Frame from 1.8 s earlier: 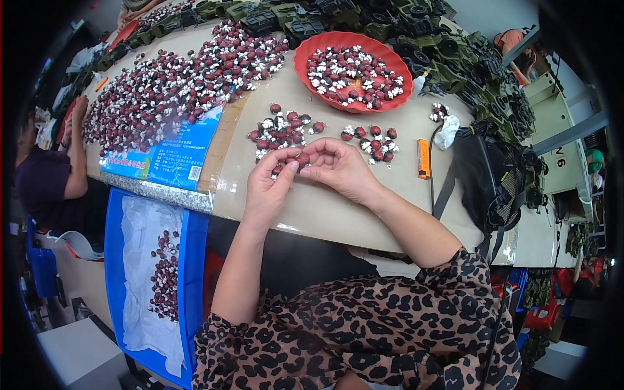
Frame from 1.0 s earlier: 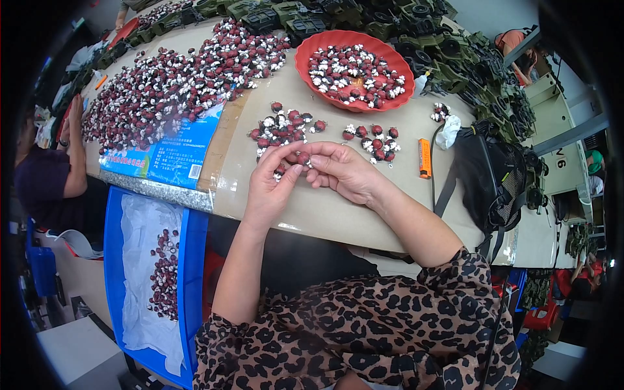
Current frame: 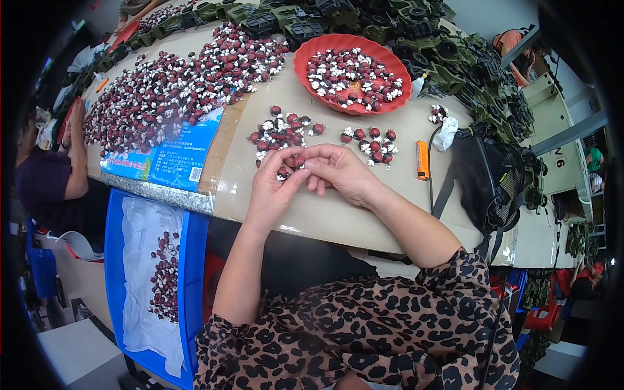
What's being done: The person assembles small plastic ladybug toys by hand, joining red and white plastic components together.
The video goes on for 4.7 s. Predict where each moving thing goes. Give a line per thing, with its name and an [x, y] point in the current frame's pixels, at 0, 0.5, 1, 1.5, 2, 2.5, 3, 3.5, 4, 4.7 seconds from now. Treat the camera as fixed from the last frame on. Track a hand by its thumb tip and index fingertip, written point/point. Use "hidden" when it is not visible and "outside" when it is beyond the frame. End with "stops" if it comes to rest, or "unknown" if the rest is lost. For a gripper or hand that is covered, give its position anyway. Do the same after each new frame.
handful of red and white ladybug toys: [285, 172] [275, 170] [279, 173] [279, 177] [278, 178] [278, 177] [280, 172] [265, 180] [276, 171] [265, 171]
red and white ladybug toy: hidden [310, 175] [304, 161] [304, 164] [304, 165] [303, 164] [291, 169] hidden hidden hidden
red and white ladybug toy: [317, 130] [317, 130] [317, 130] [317, 130] [317, 130] [317, 130] [317, 130] [321, 133] [299, 155] [293, 169]
left hand: [303, 169]/[303, 152] [293, 163]/[297, 154] [299, 168]/[303, 152] [298, 167]/[305, 153] [297, 167]/[306, 154] [297, 167]/[305, 154] [295, 165]/[301, 154] [257, 157]/[265, 159] [298, 167]/[296, 155] [284, 162]/[285, 159]
right hand: [311, 161]/[301, 160] [320, 168]/[315, 157] [310, 167]/[305, 163] [310, 171]/[306, 164] [310, 173]/[306, 165] [309, 171]/[308, 167] [304, 175]/[301, 169] [324, 142]/[321, 126] [310, 155]/[306, 156] [305, 172]/[302, 168]

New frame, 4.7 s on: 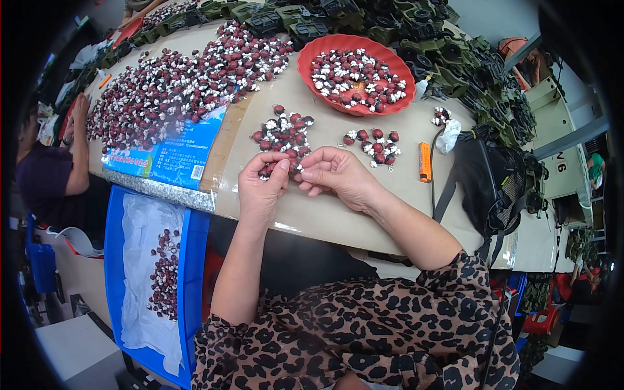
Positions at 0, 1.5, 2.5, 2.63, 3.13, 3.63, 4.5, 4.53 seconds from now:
handful of red and white ladybug toys: [267, 171] [274, 175] [269, 171] [268, 171] [271, 172] [275, 174] [282, 175] [282, 176]
left hand: [286, 162]/[287, 159] [296, 171]/[296, 162] [290, 167]/[290, 159] [291, 166]/[290, 158] [294, 170]/[292, 157] [297, 172]/[294, 159] [303, 172]/[299, 159] [304, 172]/[300, 159]

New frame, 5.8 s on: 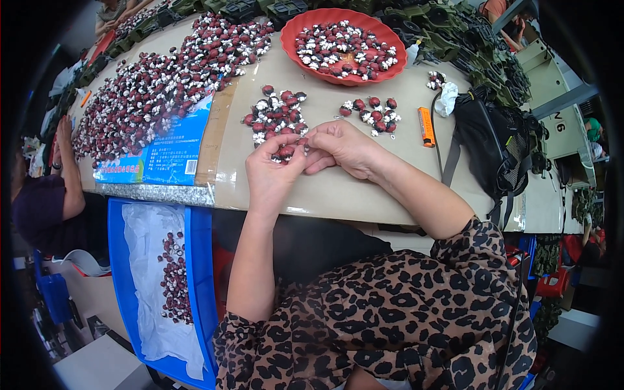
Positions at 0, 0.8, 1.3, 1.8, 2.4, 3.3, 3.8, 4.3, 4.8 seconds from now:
handful of red and white ladybug toys: [282, 155] [279, 153] [275, 155] [276, 156] [265, 164] [274, 158] stops
red and white ladybug toy: hidden hidden hidden hidden [355, 122] [300, 137] [298, 142] stops
left hand: [304, 149]/[301, 139] [301, 148]/[298, 141] [298, 150]/[294, 137] [300, 151]/[297, 136] [252, 143]/[263, 149] [297, 149]/[292, 130] [296, 149]/[295, 135] stops
right hand: [309, 139]/[305, 151] [309, 139]/[301, 147] [305, 149]/[306, 139] [307, 153]/[302, 136] [359, 130]/[356, 120] [310, 142]/[303, 130] [307, 150]/[299, 141] stops

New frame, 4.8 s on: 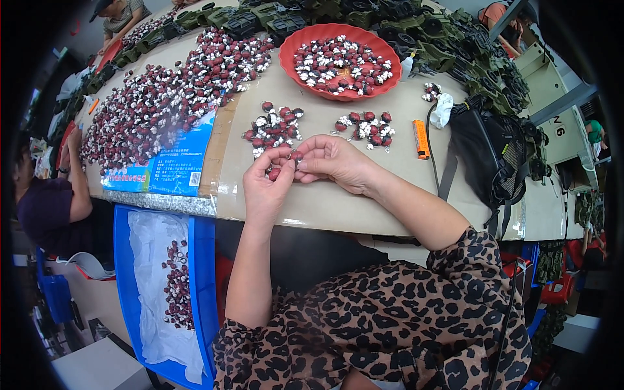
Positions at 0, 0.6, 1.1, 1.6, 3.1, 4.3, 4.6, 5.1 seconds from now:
handful of red and white ladybug toys: [273, 174] [273, 174] [273, 175] [254, 173] [273, 172] stops
left hand: [294, 162]/[294, 150] [296, 166]/[293, 149] [294, 169]/[295, 149] [246, 157]/[250, 146] [293, 166]/[294, 155] [289, 160]/[289, 146] stops

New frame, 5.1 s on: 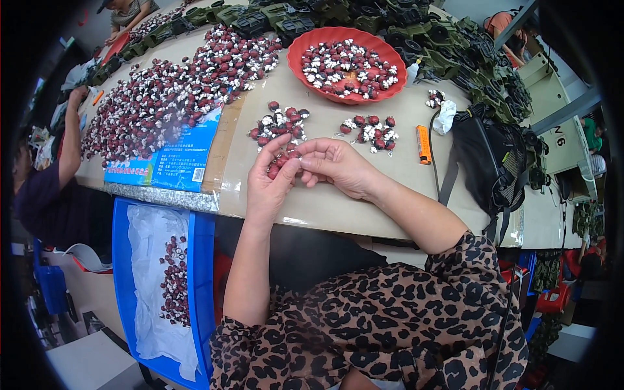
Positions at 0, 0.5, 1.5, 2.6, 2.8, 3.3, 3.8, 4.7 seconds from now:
handful of red and white ladybug toys: [277, 167] [148, 277] hidden hidden hidden hidden hidden hidden
red and white ladybug toy: hidden [293, 148] [306, 150] [299, 156] [300, 154] [284, 153] [280, 160] [275, 171]
left hand: [294, 160]/[293, 145] [137, 274]/[138, 268] [292, 158]/[288, 136] [298, 165]/[294, 141] [301, 166]/[291, 139] [276, 157]/[271, 139] [264, 152]/[268, 146] [296, 160]/[294, 144]
right hand: [306, 160]/[296, 156] [308, 156]/[302, 148] [312, 139]/[302, 147] [309, 152]/[300, 152] [305, 159]/[303, 149] [307, 164]/[304, 152] [303, 165]/[295, 146] [301, 167]/[300, 147]

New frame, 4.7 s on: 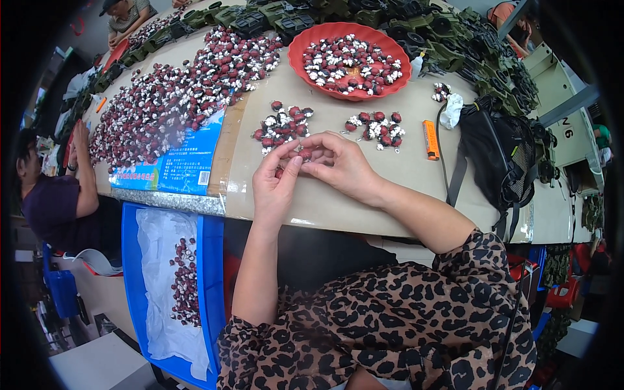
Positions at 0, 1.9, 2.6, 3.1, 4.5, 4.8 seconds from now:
red and white ladybug toy: hidden [309, 140] [300, 152] [298, 154] [305, 158] [304, 156]
left hand: [300, 161]/[298, 144] [263, 159]/[275, 156] [294, 158]/[296, 146] [299, 162]/[293, 146] [303, 166]/[302, 149] [302, 162]/[301, 146]
right hand: [306, 167]/[305, 147] [316, 145]/[308, 130] [308, 158]/[304, 146] [308, 160]/[305, 152] [306, 170]/[317, 164] [305, 167]/[316, 162]

